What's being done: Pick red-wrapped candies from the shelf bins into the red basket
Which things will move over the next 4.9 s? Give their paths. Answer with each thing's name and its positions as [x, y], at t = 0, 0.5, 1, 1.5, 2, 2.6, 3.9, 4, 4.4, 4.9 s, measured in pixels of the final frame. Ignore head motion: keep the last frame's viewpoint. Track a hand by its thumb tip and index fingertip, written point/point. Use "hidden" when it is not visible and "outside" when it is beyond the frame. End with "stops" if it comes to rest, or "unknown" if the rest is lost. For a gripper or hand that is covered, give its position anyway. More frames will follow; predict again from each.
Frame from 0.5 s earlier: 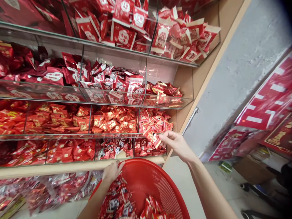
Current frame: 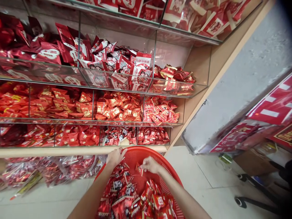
red plastic basket: [138, 186] [137, 176] [139, 171] [141, 173] [141, 183] [139, 180] [141, 174] [140, 176] [140, 186] [139, 186]
red-wrapped candy: hidden hidden [155, 118] [161, 116] [142, 152] hidden [137, 171] stops
red-wrapped candy: hidden hidden hidden hidden hidden hidden [168, 114] [169, 117] [145, 161] [142, 172]
right hand: [139, 167]/[144, 170] [140, 162]/[139, 159] [156, 126]/[155, 120] [167, 115]/[164, 119] [148, 147]/[149, 153] unknown

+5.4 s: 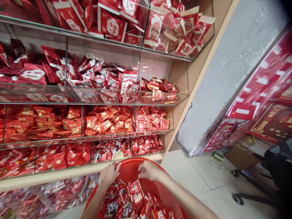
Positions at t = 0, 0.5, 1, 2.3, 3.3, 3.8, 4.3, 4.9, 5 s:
red plastic basket: [136, 192] [137, 192] [137, 194] [137, 201] [138, 186] [140, 188] [144, 208] stops
red-wrapped candy: hidden [139, 122] [147, 126] [146, 185] stops
red-wrapped candy: hidden hidden hidden hidden [152, 118] [157, 132] [140, 191] [146, 191] [146, 192]
left hand: [120, 164]/[116, 166] [120, 164]/[116, 165] [120, 164]/[115, 166] [121, 164]/[116, 166] [120, 164]/[116, 166] [116, 162]/[117, 165] [137, 174]/[140, 177] [144, 182]/[143, 184] [143, 182]/[142, 185]
right hand: [139, 178]/[139, 173] [137, 125]/[143, 125] [149, 121]/[151, 124] [146, 188]/[145, 183] [154, 119]/[153, 120] [165, 139]/[161, 136] [151, 203]/[145, 194] [156, 191]/[153, 195] [157, 192]/[153, 197]

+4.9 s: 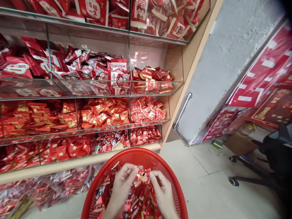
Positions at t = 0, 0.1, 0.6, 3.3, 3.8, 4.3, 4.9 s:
red plastic basket: [135, 189] [135, 189] [135, 189] [139, 178] [139, 179] [137, 188] [138, 185]
red-wrapped candy: [143, 176] [142, 177] [141, 174] [137, 183] [137, 183] [137, 183] hidden
red-wrapped candy: hidden hidden hidden hidden [158, 108] [134, 158] [133, 175]
left hand: [139, 168]/[138, 170] [138, 169]/[137, 171] [135, 165]/[135, 166] [107, 168]/[106, 163] stops
right hand: [151, 176]/[148, 179] [151, 176]/[149, 180] [150, 171]/[147, 174] [159, 108]/[156, 108] [160, 104]/[157, 105] [139, 151]/[138, 154] [137, 180]/[131, 180]

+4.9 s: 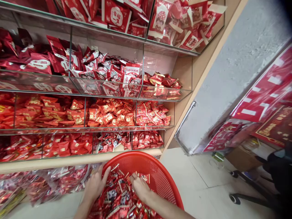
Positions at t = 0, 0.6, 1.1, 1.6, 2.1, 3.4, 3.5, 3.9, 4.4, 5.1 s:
red plastic basket: [138, 190] [139, 180] [139, 176] [137, 186] [138, 181] [139, 182] [140, 183] [138, 191] [138, 191] [138, 189]
red-wrapped candy: hidden hidden [168, 117] [141, 160] hidden [134, 173] stops
red-wrapped candy: hidden hidden hidden hidden hidden [158, 116] [157, 117] [159, 121] [146, 168] [145, 177]
right hand: [135, 184]/[129, 184] [167, 118]/[164, 116] [171, 114]/[172, 116] [148, 155]/[148, 158] unknown

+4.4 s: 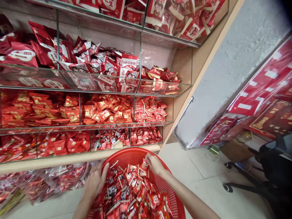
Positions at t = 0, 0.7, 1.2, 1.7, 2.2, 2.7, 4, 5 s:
red plastic basket: [138, 187] [137, 185] [139, 177] [138, 175] [139, 175] [133, 180] [133, 180] [136, 196]
red-wrapped candy: [145, 164] [144, 173] stops
red-wrapped candy: hidden hidden hidden hidden [149, 111] [143, 137] [134, 181] [144, 172]
left hand: [107, 165]/[105, 161] [107, 165]/[105, 161] [106, 166]/[105, 161] [106, 166]/[105, 161] [106, 166]/[105, 161] [113, 159]/[115, 156] [128, 174]/[129, 173] [115, 155]/[112, 157]
right hand: [147, 159]/[147, 162] [141, 170]/[139, 170] [148, 134]/[144, 135] [149, 117]/[144, 104] [152, 111]/[148, 110] [154, 145]/[149, 143] [143, 178]/[141, 182] [139, 178]/[145, 174]

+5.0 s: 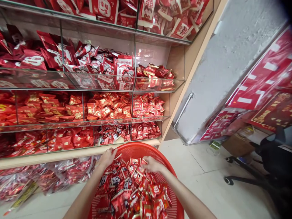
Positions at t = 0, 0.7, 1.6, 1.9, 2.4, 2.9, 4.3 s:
red plastic basket: [136, 184] [132, 170] [133, 165] [136, 166] [134, 169] [134, 169] [137, 167]
red-wrapped candy: hidden hidden [155, 106] [149, 126] [141, 151] [141, 155] hidden
left hand: [116, 149]/[114, 151] [110, 152]/[108, 153] [112, 153]/[110, 152] [115, 149]/[113, 145] [135, 148]/[136, 149] [135, 150]/[137, 152] [106, 154]/[105, 152]
right hand: [139, 168]/[144, 165] [142, 145]/[143, 145] [155, 106]/[153, 107] [157, 127]/[156, 127] [149, 149]/[148, 150] [150, 150]/[148, 153] [163, 114]/[162, 111]

